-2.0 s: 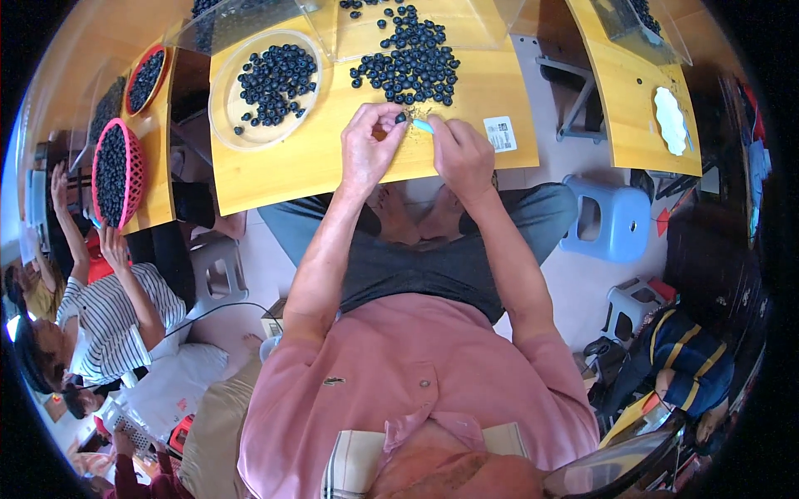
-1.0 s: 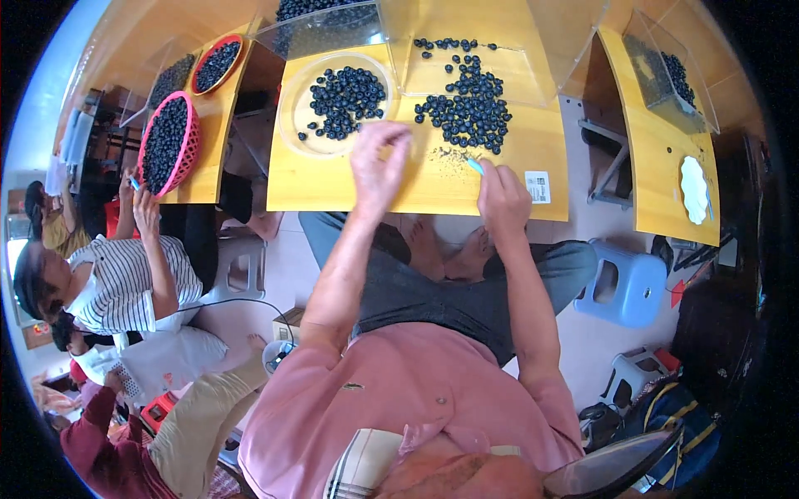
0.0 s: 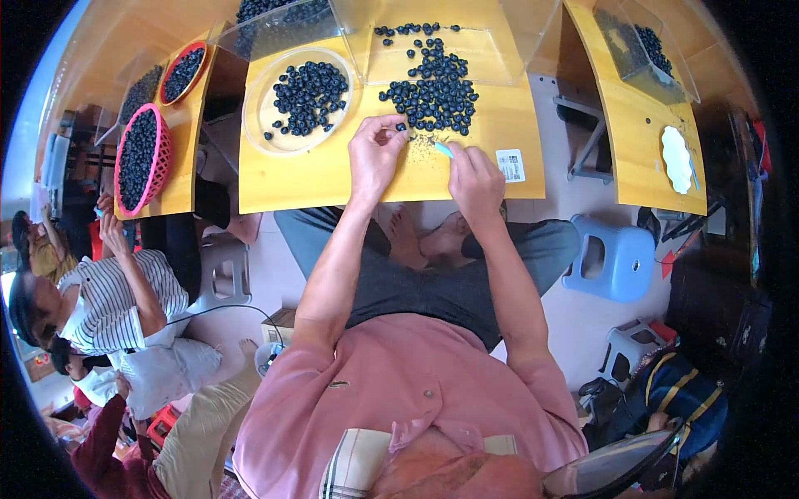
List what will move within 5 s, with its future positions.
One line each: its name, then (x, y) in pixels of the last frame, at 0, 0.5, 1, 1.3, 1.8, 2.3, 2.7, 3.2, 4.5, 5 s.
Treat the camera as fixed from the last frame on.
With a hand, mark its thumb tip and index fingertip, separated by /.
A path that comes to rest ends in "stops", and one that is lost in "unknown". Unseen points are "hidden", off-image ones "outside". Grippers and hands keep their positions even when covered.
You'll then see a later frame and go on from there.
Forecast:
small black bead: (401, 126) (420, 142) (424, 148) (421, 147) (355, 116) hidden hidden hidden hidden hidden
small black bead: (383, 96) (383, 96) (383, 96) (383, 96) (383, 96) (386, 105) (388, 111) (391, 118) (421, 148) (412, 145)
left hand: (405, 133)/(401, 120) (423, 148)/(418, 129) (425, 154)/(422, 131) (424, 153)/(416, 129) (353, 122)/(352, 111) (390, 99)/(395, 87) (387, 117)/(385, 101) (393, 123)/(388, 110) (424, 154)/(414, 129) (408, 147)/(406, 140)

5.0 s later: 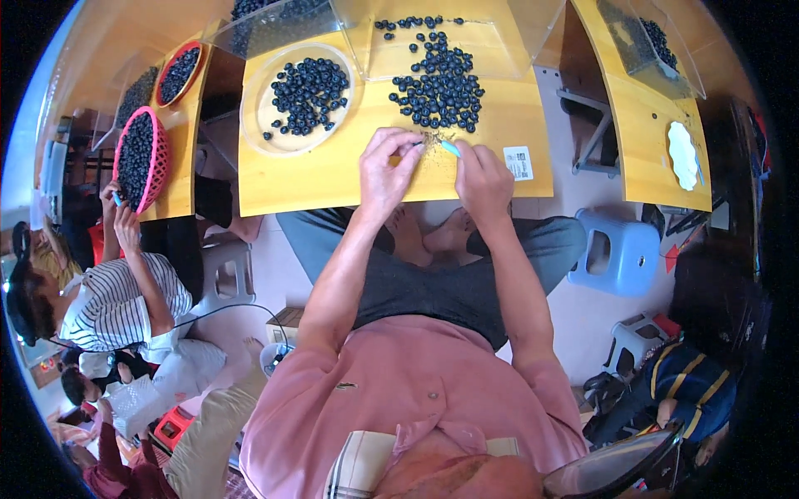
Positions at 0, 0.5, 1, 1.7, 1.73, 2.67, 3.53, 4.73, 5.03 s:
small black bead: hidden (394, 96) (391, 103) (430, 142) (430, 143) (430, 142) (432, 144) (434, 147) (428, 144)
left hand: (413, 145)/(412, 137) (371, 96)/(376, 80) (393, 111)/(390, 99) (432, 148)/(428, 128) (432, 148)/(429, 128) (432, 149)/(422, 124) (433, 150)/(425, 127) (437, 150)/(434, 142) (434, 147)/(428, 137)

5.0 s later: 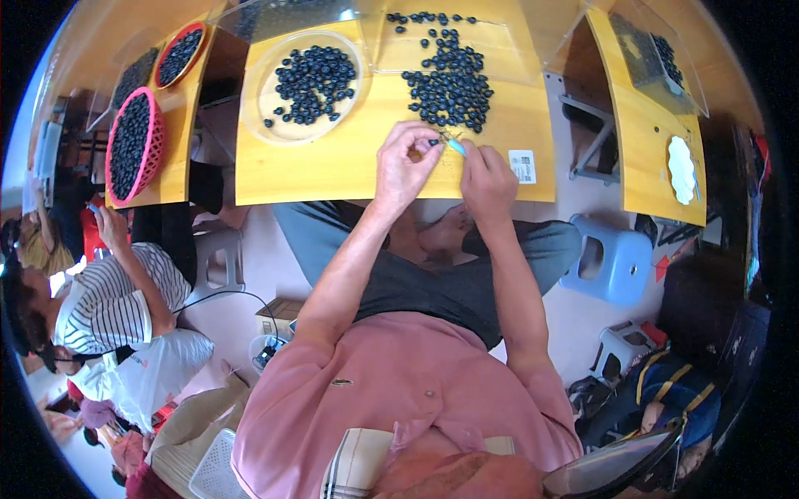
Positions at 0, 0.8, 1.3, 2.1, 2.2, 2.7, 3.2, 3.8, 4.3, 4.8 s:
small black bead: hidden hidden hidden hidden hidden hidden hidden (405, 109) (428, 137) (434, 144)
left hand: (439, 145)/(434, 135) (437, 147)/(435, 127) (434, 148)/(429, 127) (433, 150)/(429, 127) (432, 150)/(428, 127) (434, 150)/(442, 137) (345, 95)/(347, 75) (408, 115)/(403, 104) (432, 140)/(427, 128) (435, 148)/(434, 131)

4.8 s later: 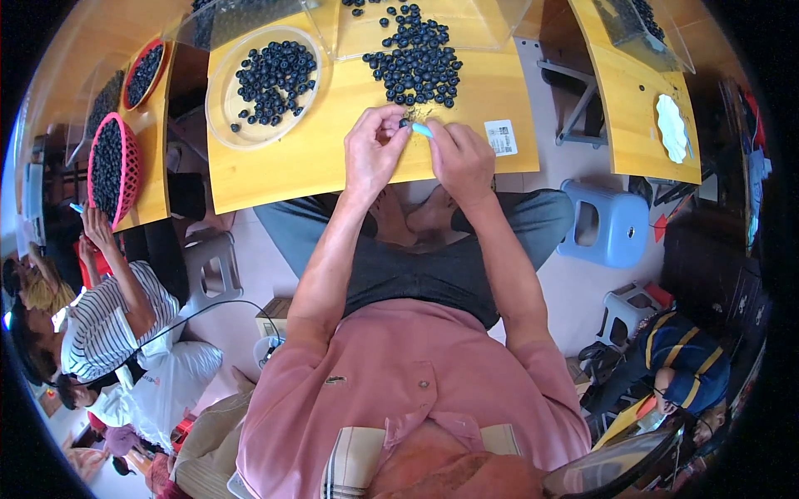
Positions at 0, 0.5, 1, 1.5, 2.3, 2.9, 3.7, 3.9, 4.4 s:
small black bead: (404, 124) (399, 121) (387, 118) hidden hidden hidden hidden hidden hidden
small black bead: hidden hidden hidden hidden (373, 97) (399, 120) (403, 124) stops
left hand: (406, 128)/(403, 110) (402, 128)/(391, 104) (387, 123)/(386, 113) (362, 87)/(359, 74) (376, 107)/(367, 96) (403, 124)/(396, 108) (406, 128)/(397, 103) (401, 129)/(403, 116) (409, 129)/(401, 121)

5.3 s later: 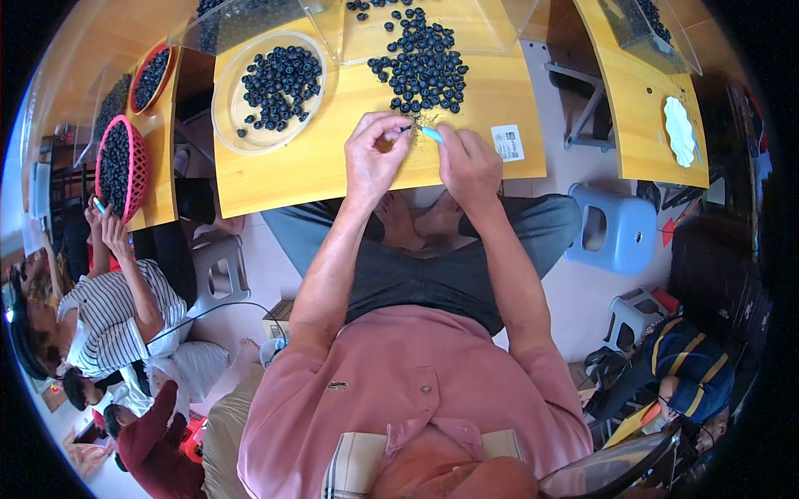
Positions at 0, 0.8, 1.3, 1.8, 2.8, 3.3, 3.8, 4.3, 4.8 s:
small black bead: hidden hidden hidden (381, 77) (409, 128) (412, 129) (409, 128) (411, 130) (401, 125)
left hand: (406, 133)/(406, 121) (409, 130)/(402, 117) (294, 103)/(291, 91) (384, 84)/(380, 69) (414, 133)/(409, 115) (416, 136)/(408, 114) (415, 134)/(403, 111) (414, 137)/(406, 114) (405, 132)/(400, 120)

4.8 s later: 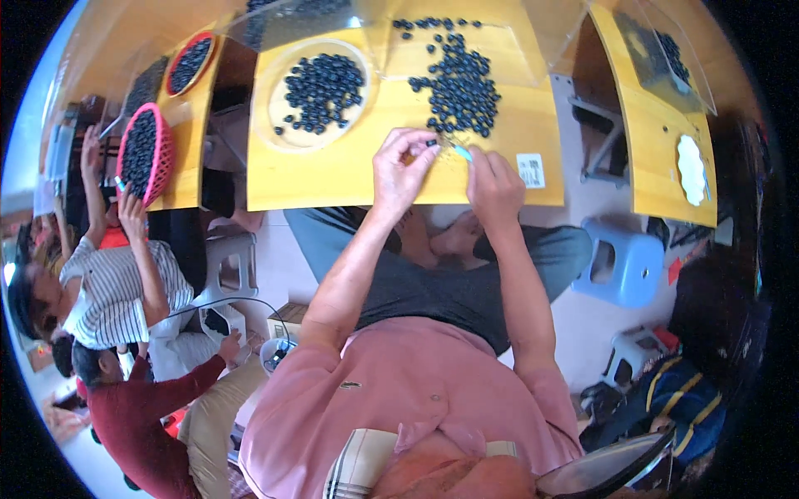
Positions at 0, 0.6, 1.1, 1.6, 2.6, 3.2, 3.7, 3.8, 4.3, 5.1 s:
small light-blue knife: (462, 152) (463, 149) (448, 159) (456, 159) (466, 138) (452, 133) (512, 132) (535, 136) (506, 139) (504, 141)
small black bead: (431, 142) hidden hidden hidden hidden hidden hidden hidden hidden (424, 121)
left hand: (434, 150)/(430, 137) (425, 165)/(421, 161) (449, 158)/(444, 166) (444, 153)/(437, 163) (457, 136)/(452, 137) (451, 127)/(451, 137) (457, 150)/(455, 146) (468, 156)/(465, 151) (423, 149)/(421, 141) (426, 123)/(423, 115)
right hand: (473, 161)/(473, 150) (473, 157)/(473, 141) (458, 175)/(463, 147) (620, 243)/(646, 216) (473, 413)/(487, 399) (455, 159)/(457, 121) (508, 143)/(514, 120) (531, 146)/(538, 127) (515, 150)/(515, 135) (512, 152)/(511, 139)

